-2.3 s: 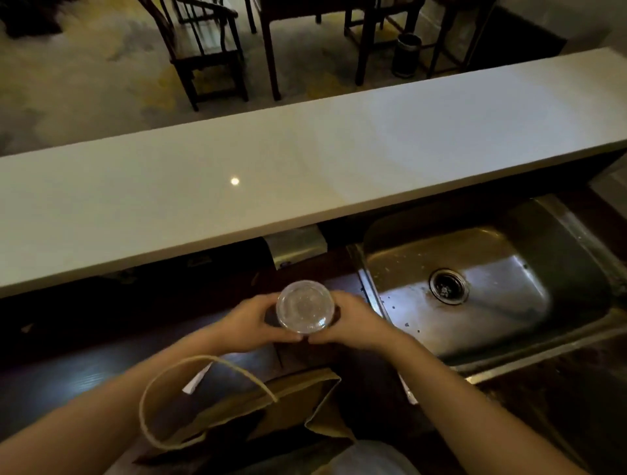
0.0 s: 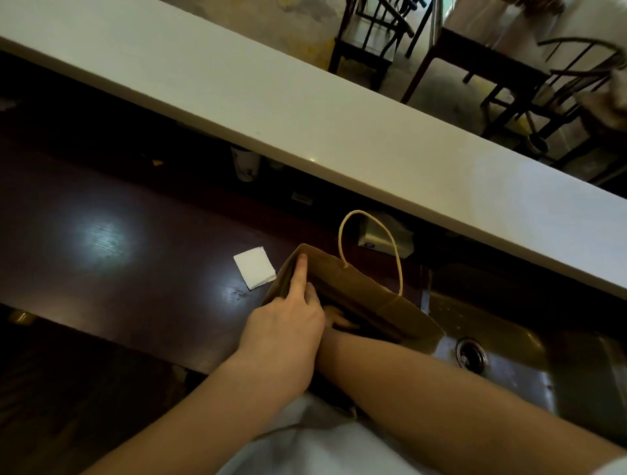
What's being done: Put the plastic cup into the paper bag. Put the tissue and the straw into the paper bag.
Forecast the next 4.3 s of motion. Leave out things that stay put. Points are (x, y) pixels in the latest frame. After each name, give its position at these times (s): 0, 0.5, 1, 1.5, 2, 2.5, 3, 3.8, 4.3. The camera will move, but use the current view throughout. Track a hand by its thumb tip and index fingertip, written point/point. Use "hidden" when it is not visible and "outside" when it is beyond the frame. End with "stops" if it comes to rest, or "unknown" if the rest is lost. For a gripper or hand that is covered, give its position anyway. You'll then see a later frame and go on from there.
brown paper bag with handles: hidden hidden (350, 341) (337, 323) stops
white tissue: (255, 267) (255, 267) (255, 267) (255, 267) (255, 267) (263, 271) (253, 280) (344, 266) (343, 288)
black wrapped straw: (350, 305) (350, 305) (350, 305) (350, 305) (350, 305) (337, 255) (421, 284) (434, 338) (390, 317)

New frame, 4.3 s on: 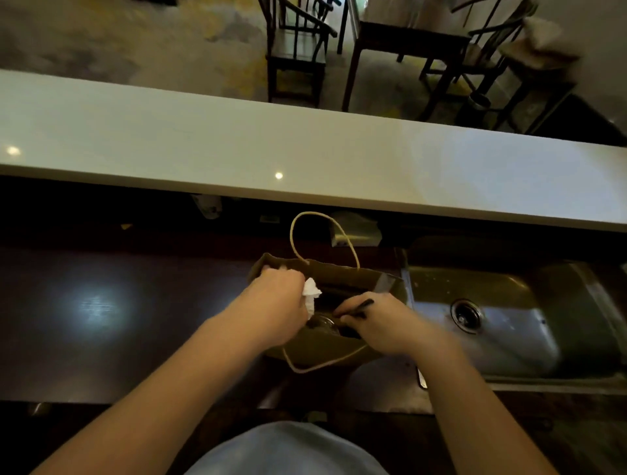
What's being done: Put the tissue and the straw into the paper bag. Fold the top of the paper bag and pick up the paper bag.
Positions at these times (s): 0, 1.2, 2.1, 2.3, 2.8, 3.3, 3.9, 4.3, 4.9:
brown paper bag with handles: (323, 313) (323, 313) (322, 303) (325, 302) (328, 304) (324, 304) (327, 322) (325, 321) (324, 337)
white tissue: (311, 295) (270, 348) hidden hidden hidden hidden hidden hidden hidden
black wrapped straw: (355, 309) (348, 330) (283, 297) (284, 296) (285, 295) (286, 293) hidden hidden hidden
left hand: (304, 293)/(304, 299) (285, 335)/(280, 335) (265, 314)/(273, 269) (260, 312)/(275, 268) (270, 315)/(281, 260) (276, 308)/(268, 235) (252, 338)/(287, 309) (253, 326)/(281, 312) (290, 340)/(299, 306)
right hand: (341, 314)/(329, 315) (341, 338)/(329, 337) (337, 320)/(329, 319) (336, 316)/(333, 312) (332, 330)/(325, 324) (419, 323)/(410, 310) (371, 347)/(356, 320) (388, 334)/(378, 312) (378, 340)/(352, 324)

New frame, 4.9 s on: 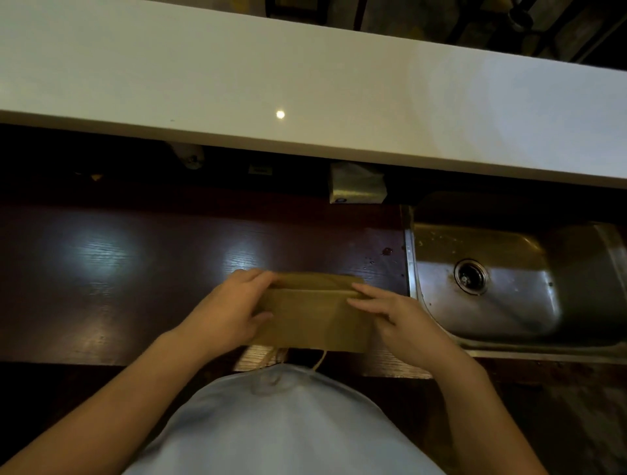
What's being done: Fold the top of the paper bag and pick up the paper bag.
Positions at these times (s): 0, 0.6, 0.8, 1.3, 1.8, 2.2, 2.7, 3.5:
brown paper bag with handles: (312, 311) (294, 301) (300, 301) (301, 299) (304, 298) (305, 248) (338, 23) (332, 56)
left hand: (275, 314)/(285, 277) (285, 286)/(293, 282) (264, 286)/(266, 281) (258, 292)/(262, 277) (286, 301)/(275, 267) (276, 243)/(271, 209) outside (292, 27)/outside
right hand: (372, 315)/(344, 298) (314, 297)/(306, 291) (344, 300)/(345, 292) (354, 303)/(349, 285) (326, 307)/(328, 285) (327, 246)/(336, 216) outside (373, 36)/outside

